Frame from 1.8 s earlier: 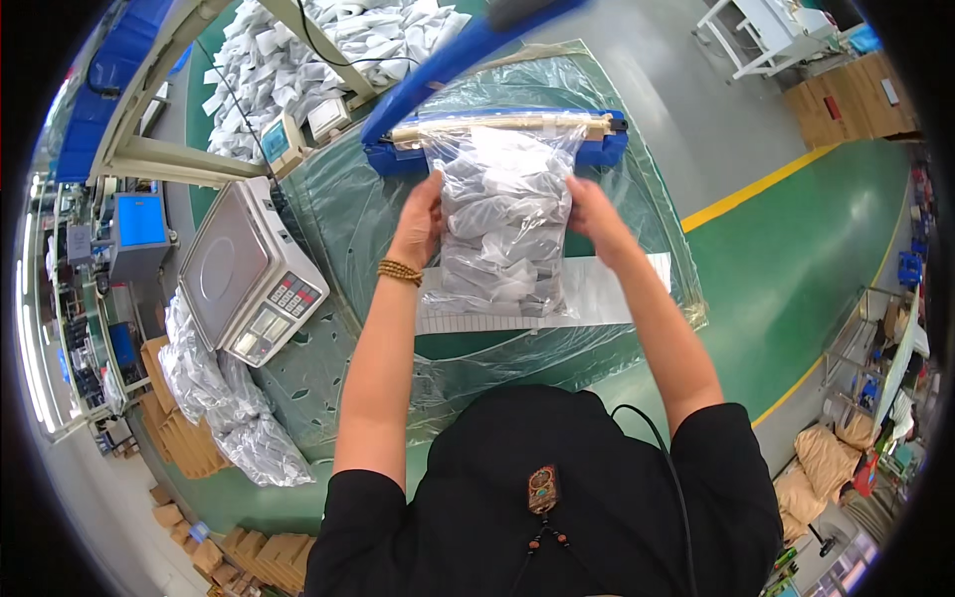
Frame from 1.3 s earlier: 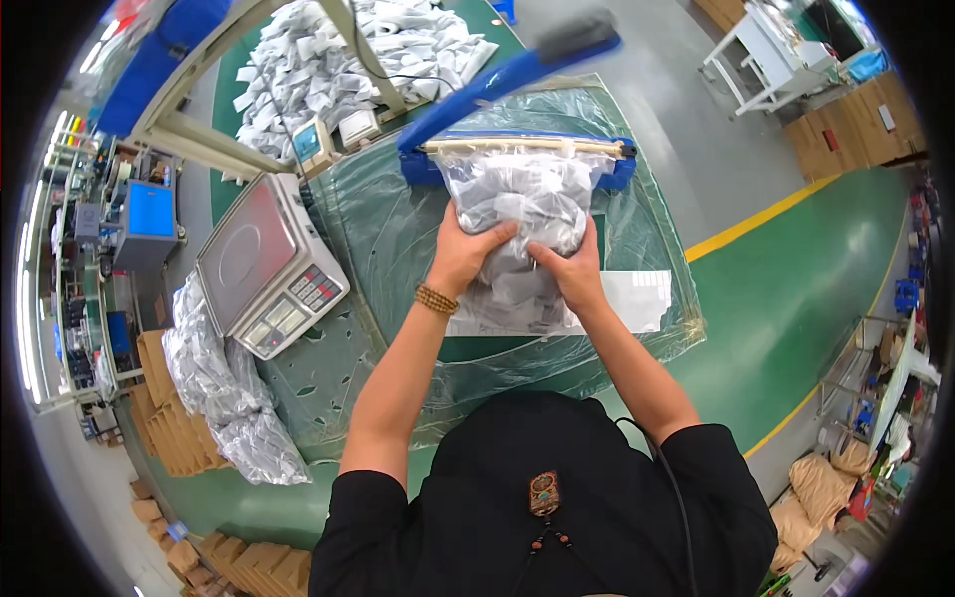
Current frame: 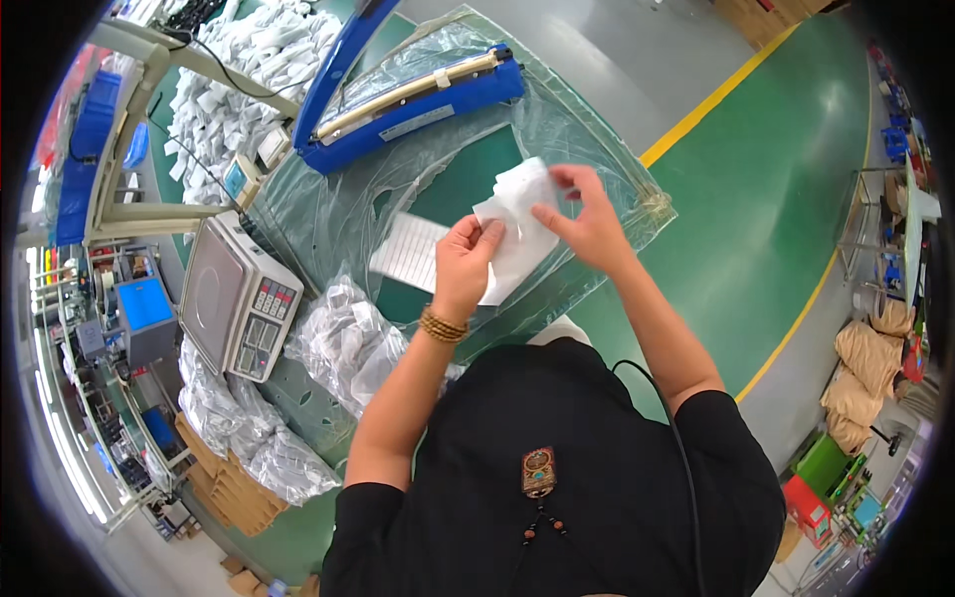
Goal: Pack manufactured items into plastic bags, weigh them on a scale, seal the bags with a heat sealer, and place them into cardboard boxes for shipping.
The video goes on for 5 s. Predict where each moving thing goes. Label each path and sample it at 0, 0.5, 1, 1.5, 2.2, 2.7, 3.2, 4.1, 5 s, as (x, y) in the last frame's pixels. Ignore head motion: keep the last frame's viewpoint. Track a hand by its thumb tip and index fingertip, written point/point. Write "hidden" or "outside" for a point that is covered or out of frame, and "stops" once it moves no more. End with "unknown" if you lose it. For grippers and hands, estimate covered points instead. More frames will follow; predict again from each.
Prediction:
clear bag of white packets: (355, 346) (355, 346) (355, 346) (355, 346) (416, 347) (393, 353) (311, 406) hidden hidden
white label backing sheet: (518, 224) (503, 254) (504, 277) (542, 231) (547, 226) (454, 83) stops
open cardboard box: hidden hidden hidden (476, 580) (476, 580) (476, 580) (476, 580) (476, 580) (485, 559)
left hand: (506, 229)/(508, 218) (475, 246)/(472, 227) (469, 280)/(465, 272) (418, 392)/(403, 389) (403, 373)/(387, 364) (399, 414)/(366, 388) (296, 454)/(309, 453) (472, 552)/(477, 545) (532, 568)/(541, 570)
right hand: (538, 211)/(548, 180) (504, 236)/(487, 232) (503, 280)/(483, 270) (540, 221)/(521, 212) (477, 267)/(470, 244) (415, 371)/(411, 317) (259, 404)/(258, 384) (394, 439)/(390, 429) (437, 538)/(441, 535)

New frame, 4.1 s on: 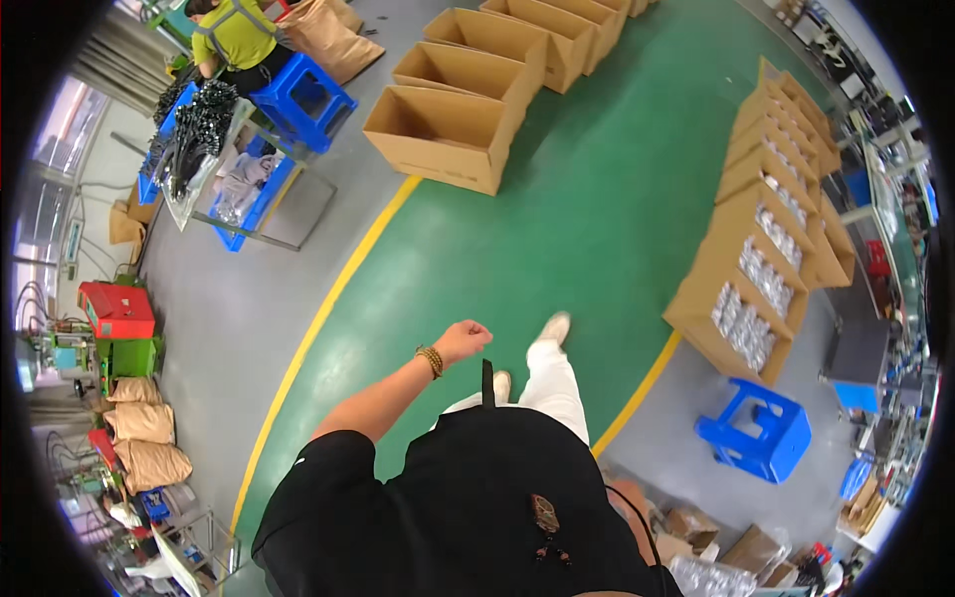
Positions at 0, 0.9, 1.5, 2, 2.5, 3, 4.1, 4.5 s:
clear bag of white packets: hidden hidden hidden outside (728, 589) (720, 591) outside outside
open cardboard box: (439, 137) (448, 138) (497, 121) (625, 224) (687, 374) (711, 419) (703, 420) (714, 404)
left hand: (490, 338)/(485, 339) (375, 154)/(361, 152) (407, 108)/(403, 111) (609, 134)/(610, 126) (712, 329)/(728, 324) (718, 378)/(731, 371) (719, 380)/(731, 376) (736, 367)/(751, 364)
right hand: (616, 479)/(619, 482) (557, 424)/(552, 433) (454, 412)/(448, 404) (538, 503)/(535, 499) (718, 593)/(712, 582) outside outside outside

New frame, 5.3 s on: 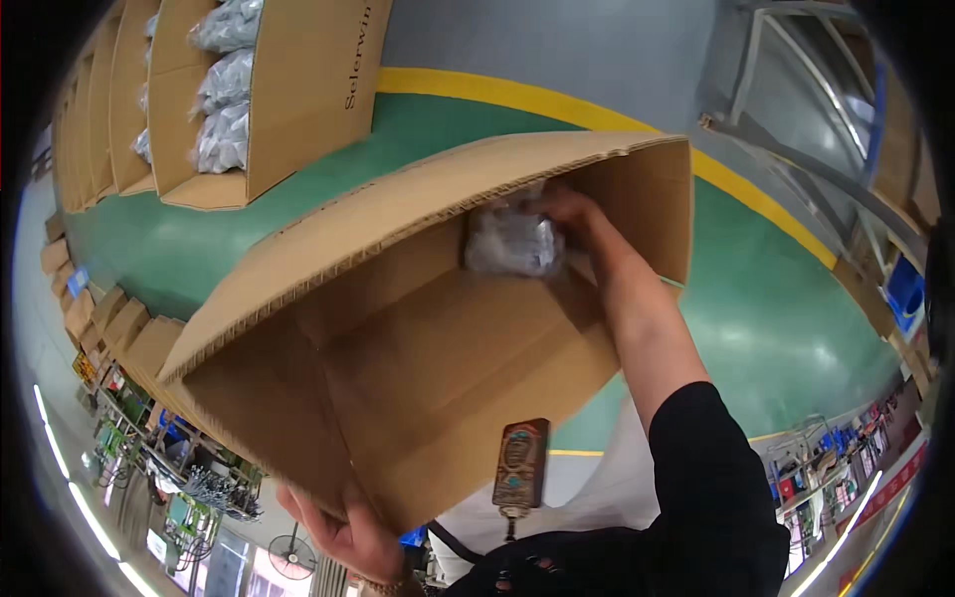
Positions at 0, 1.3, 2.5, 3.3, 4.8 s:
clear bag of white packets: (512, 239) (647, 301) stops
open cardboard box: (440, 321) (533, 301) (503, 313) (459, 363) (526, 251)
clear bag of white packets: hidden hidden hidden (634, 427) (590, 302)
left hand: (355, 489)/(305, 459) (428, 388)/(369, 330) (394, 404)/(344, 367) (438, 456)/(386, 417) (423, 377)/(362, 323)

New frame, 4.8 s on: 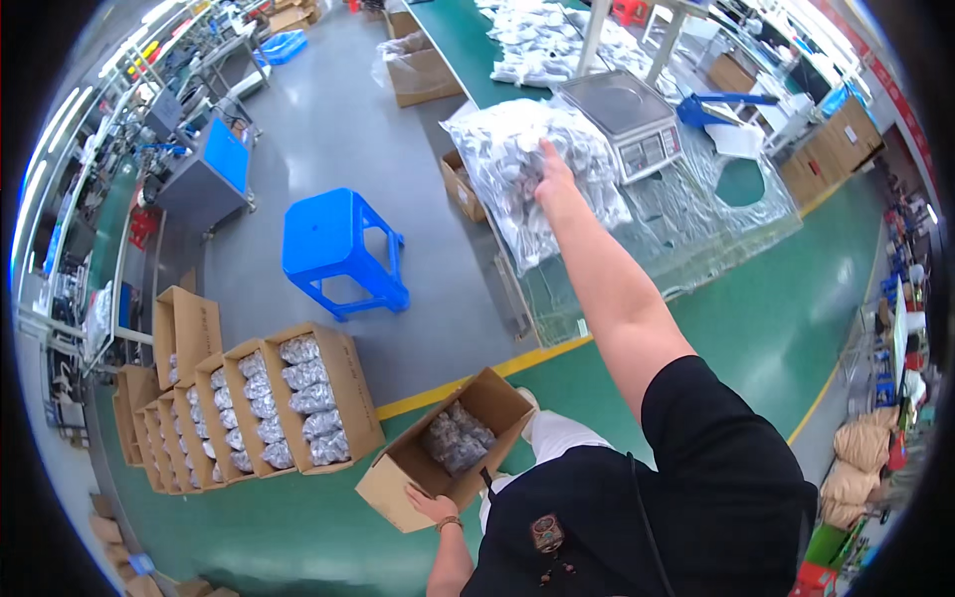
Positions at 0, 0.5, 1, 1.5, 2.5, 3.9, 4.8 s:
open cardboard box: (445, 448) (449, 452) (450, 457) (457, 476) (450, 493) (454, 457) (457, 488)
clear bag of white packets: (534, 149) (539, 156) (535, 164) (615, 259) (464, 491) (449, 475) (449, 475)
clear bag of white packets: (560, 227) (560, 227) (560, 227) (560, 227) hidden (569, 190) (517, 444)
left hand: (436, 498)/(408, 485) (453, 495)/(427, 481) (455, 507)/(427, 493) (464, 515)/(430, 502) (461, 551)/(427, 539) (437, 521)/(406, 502) (457, 534)/(423, 517)
right hand: (544, 139)/(540, 149) (537, 140)/(539, 160) (553, 152)/(552, 152) (682, 239)/(660, 232) (446, 488)/(454, 481) (580, 174)/(576, 180) (571, 420)/(564, 422)

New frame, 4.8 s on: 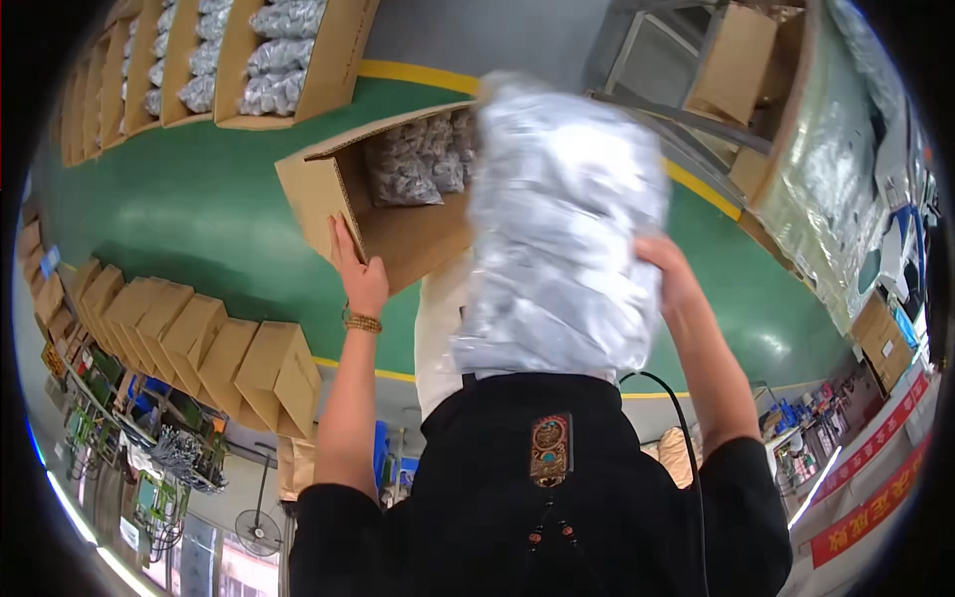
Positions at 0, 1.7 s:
open cardboard box: (403, 194) (459, 113)
clear bag of white packets: (564, 231) (410, 124)
left hand: (368, 260)/(337, 216) (382, 187)/(346, 140)
right hand: (635, 248)/(611, 230) outside

